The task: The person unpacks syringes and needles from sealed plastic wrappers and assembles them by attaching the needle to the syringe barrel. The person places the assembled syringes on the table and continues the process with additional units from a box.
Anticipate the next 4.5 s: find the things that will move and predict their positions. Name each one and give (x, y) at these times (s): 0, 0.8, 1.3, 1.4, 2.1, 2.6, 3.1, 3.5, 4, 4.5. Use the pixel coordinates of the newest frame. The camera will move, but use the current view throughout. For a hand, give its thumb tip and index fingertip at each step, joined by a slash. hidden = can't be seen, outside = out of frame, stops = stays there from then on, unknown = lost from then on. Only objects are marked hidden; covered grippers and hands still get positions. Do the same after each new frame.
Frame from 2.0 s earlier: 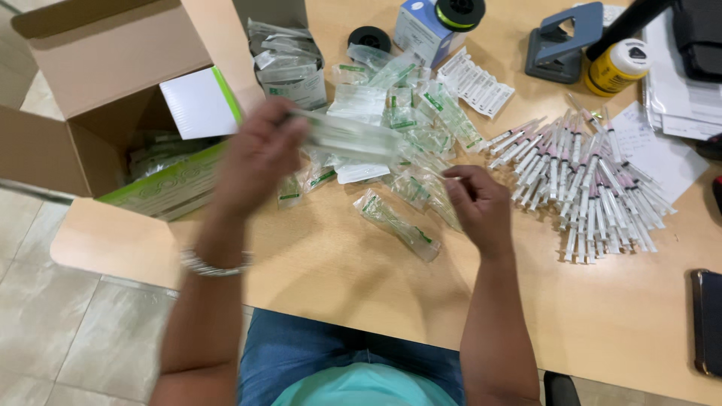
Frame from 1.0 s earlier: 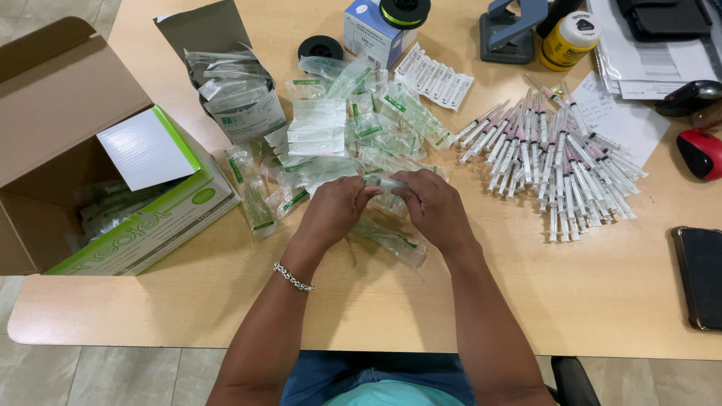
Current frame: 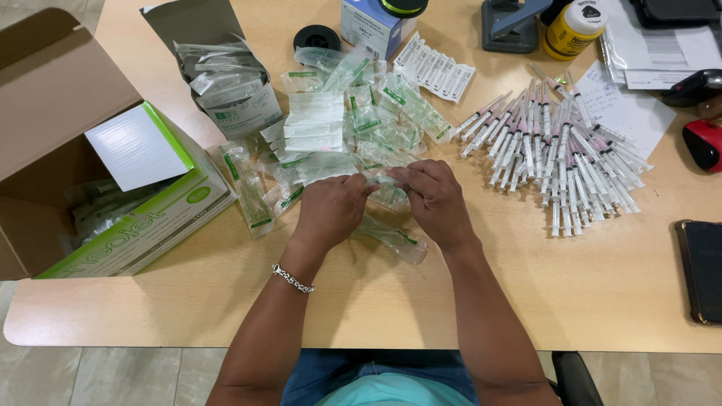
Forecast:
clear syringe with black stopper: (381, 180) (367, 180) (331, 161) (307, 152) (324, 161) (238, 128) (281, 144) (316, 157) (287, 162) (365, 195)
clear syringe wrapper with green label: (384, 180) (378, 179) (356, 177) (375, 150) (430, 113) (419, 118) hidden hidden hidden hidden
white needle blister strip: (315, 122) (315, 122) (315, 122) (315, 122) (315, 122) (315, 122) (315, 122) (326, 126) (404, 232) (393, 231)
left hand: (374, 189)/(356, 194) (342, 160)/(353, 147) (309, 145)/(323, 148) (288, 141)/(305, 144) (336, 161)/(328, 154) (238, 136)/(250, 140) (301, 156)/(289, 142) (318, 156)/(315, 150) (304, 150)/(315, 166) (382, 206)/(375, 200)
right hand: (398, 180)/(391, 168) (408, 180)/(417, 172) (400, 182)/(395, 176) (417, 171)/(411, 164) (461, 150)/(464, 135) (448, 154)/(454, 135) (371, 136)/(396, 101) (327, 138)/(333, 152) (409, 190)/(405, 185) (392, 199)/(386, 194)

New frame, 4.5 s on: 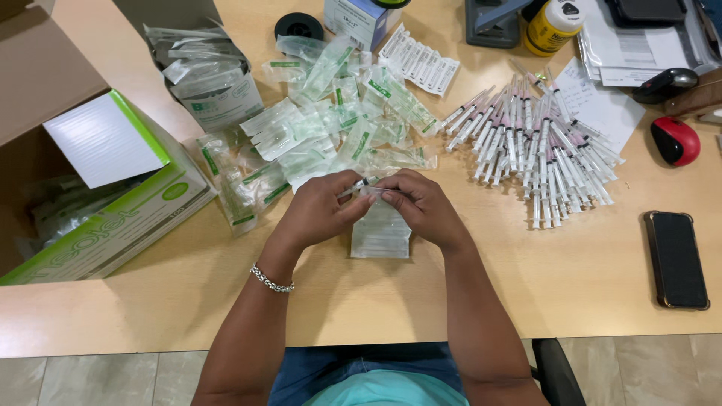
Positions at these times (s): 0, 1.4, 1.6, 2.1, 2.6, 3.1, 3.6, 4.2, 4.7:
clear syringe with black stopper: (353, 189) (344, 175) (343, 175) (291, 153) (270, 148) (335, 171) (375, 194) (379, 196) (391, 200)
white needle blister strip: (381, 226) (371, 210) (374, 211) (402, 194) (373, 143) (353, 122) stops
capped needle with pink hub: hidden hidden hidden hidden (319, 140) (389, 178) (416, 168) (412, 175) (430, 170)
left hand: (370, 200)/(362, 194) (366, 171)/(369, 172) (370, 180)/(368, 176) (318, 150)/(320, 152) (297, 141)/(298, 147) (362, 175)/(359, 176) (386, 197)/(390, 200) (386, 201)/(392, 202) (388, 200)/(400, 210)
right hand: (380, 193)/(374, 188) (391, 179)/(376, 169) (386, 181)/(377, 173) (415, 183)/(415, 187) (415, 164)/(413, 139) (379, 197)/(380, 169) (406, 170)/(407, 163) (394, 177)/(402, 179) (426, 170)/(428, 164)

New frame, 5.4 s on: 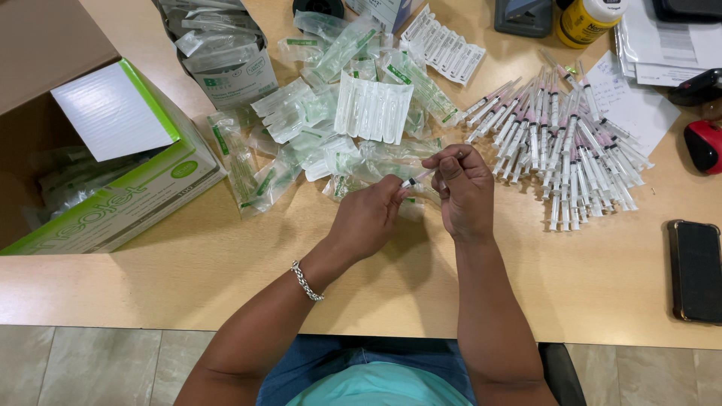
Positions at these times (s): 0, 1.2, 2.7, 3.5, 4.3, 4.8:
capped needle with pink hub: (435, 167) (436, 160) (435, 162) (432, 163) (455, 147) (456, 146)
left hand: (406, 193)/(398, 199) (405, 189)/(393, 195) (407, 190)/(418, 204) (405, 191)/(407, 195) (400, 178)/(412, 181) (398, 175)/(410, 181)
right hand: (446, 156)/(446, 158) (423, 160)/(429, 160) (434, 166)/(431, 154) (429, 161)/(426, 162) (446, 150)/(442, 148) (447, 148)/(445, 147)

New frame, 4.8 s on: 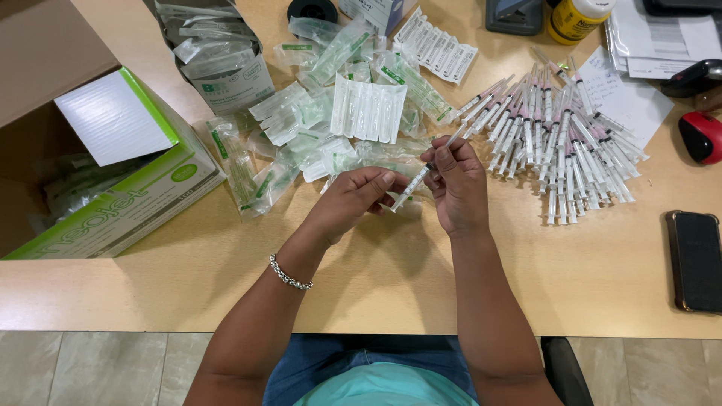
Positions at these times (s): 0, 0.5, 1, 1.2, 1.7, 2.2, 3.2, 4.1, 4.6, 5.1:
clear syringe with black stopper: (411, 188) (411, 188) (412, 181) (413, 179) (580, 127) hidden hidden hidden hidden hidden
white needle blister strip: (368, 109) (368, 109) (368, 109) (368, 109) (368, 109) (368, 109) (324, 103) hidden hidden hidden
bunch of empty plastic wrappers: (337, 135) (337, 135) (337, 135) (337, 135) (337, 135) (337, 135) (319, 111) (339, 104) (342, 106) (355, 116)
left hand: (392, 173)/(405, 179) (393, 177)/(404, 182) (405, 199)/(405, 183) (405, 193)/(404, 181) (389, 180)/(397, 180) (403, 207)/(392, 151) (341, 161)/(319, 145) (362, 184)/(362, 112) (332, 137)/(336, 122) (349, 150)/(349, 133)
right hand: (440, 146)/(438, 145) (441, 146)/(439, 145) (433, 151)/(429, 152) (414, 168)/(415, 161) (568, 128)/(590, 131) (420, 152)/(447, 89) (346, 162)/(356, 114) (346, 162)/(355, 149) (388, 185)/(392, 123) (357, 200)/(356, 145)

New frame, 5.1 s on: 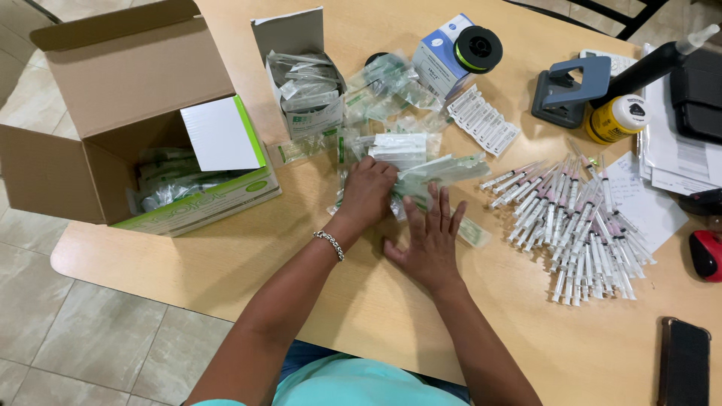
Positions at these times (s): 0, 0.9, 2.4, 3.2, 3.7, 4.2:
bunch of empty plastic wrappers: (406, 169) (403, 166) (401, 170) (395, 176) (394, 175) (385, 174)
left hand: (390, 191)/(395, 177) (395, 216)/(389, 181) (402, 213)/(398, 174) (379, 191)/(390, 174) (382, 174)/(387, 174) (384, 190)/(380, 167)
right hand: (389, 238)/(404, 196) (393, 229)/(390, 190) (392, 219)/(404, 173) (400, 202)/(405, 176) (393, 205)/(392, 173) (387, 182)/(394, 174)

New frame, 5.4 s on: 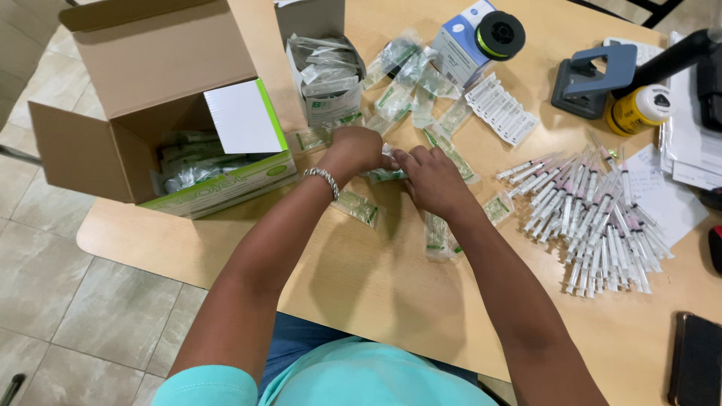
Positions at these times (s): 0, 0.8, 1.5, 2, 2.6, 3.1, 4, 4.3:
bunch of empty plastic wrappers: (387, 161) (456, 146) (495, 175) (397, 163) (405, 187) (415, 190) (431, 192) (434, 198)
small open white carton with gray lid: (327, 79) (325, 76) (418, 149) (412, 188) (416, 189) (416, 185) (418, 186) (420, 190)
left hand: (397, 166)/(372, 156) (295, 66)/(278, 59) (379, 151)/(383, 140) (374, 186)/(382, 176) (397, 200)/(383, 161) (414, 226)/(430, 168) (430, 199)/(410, 180) (428, 205)/(418, 180)
right hand: (404, 182)/(397, 154) (454, 163)/(468, 135) (486, 192)/(531, 154) (408, 190)/(406, 152) (398, 196)/(405, 189) (411, 223)/(412, 192) (459, 193)/(442, 166) (466, 209)/(449, 178)

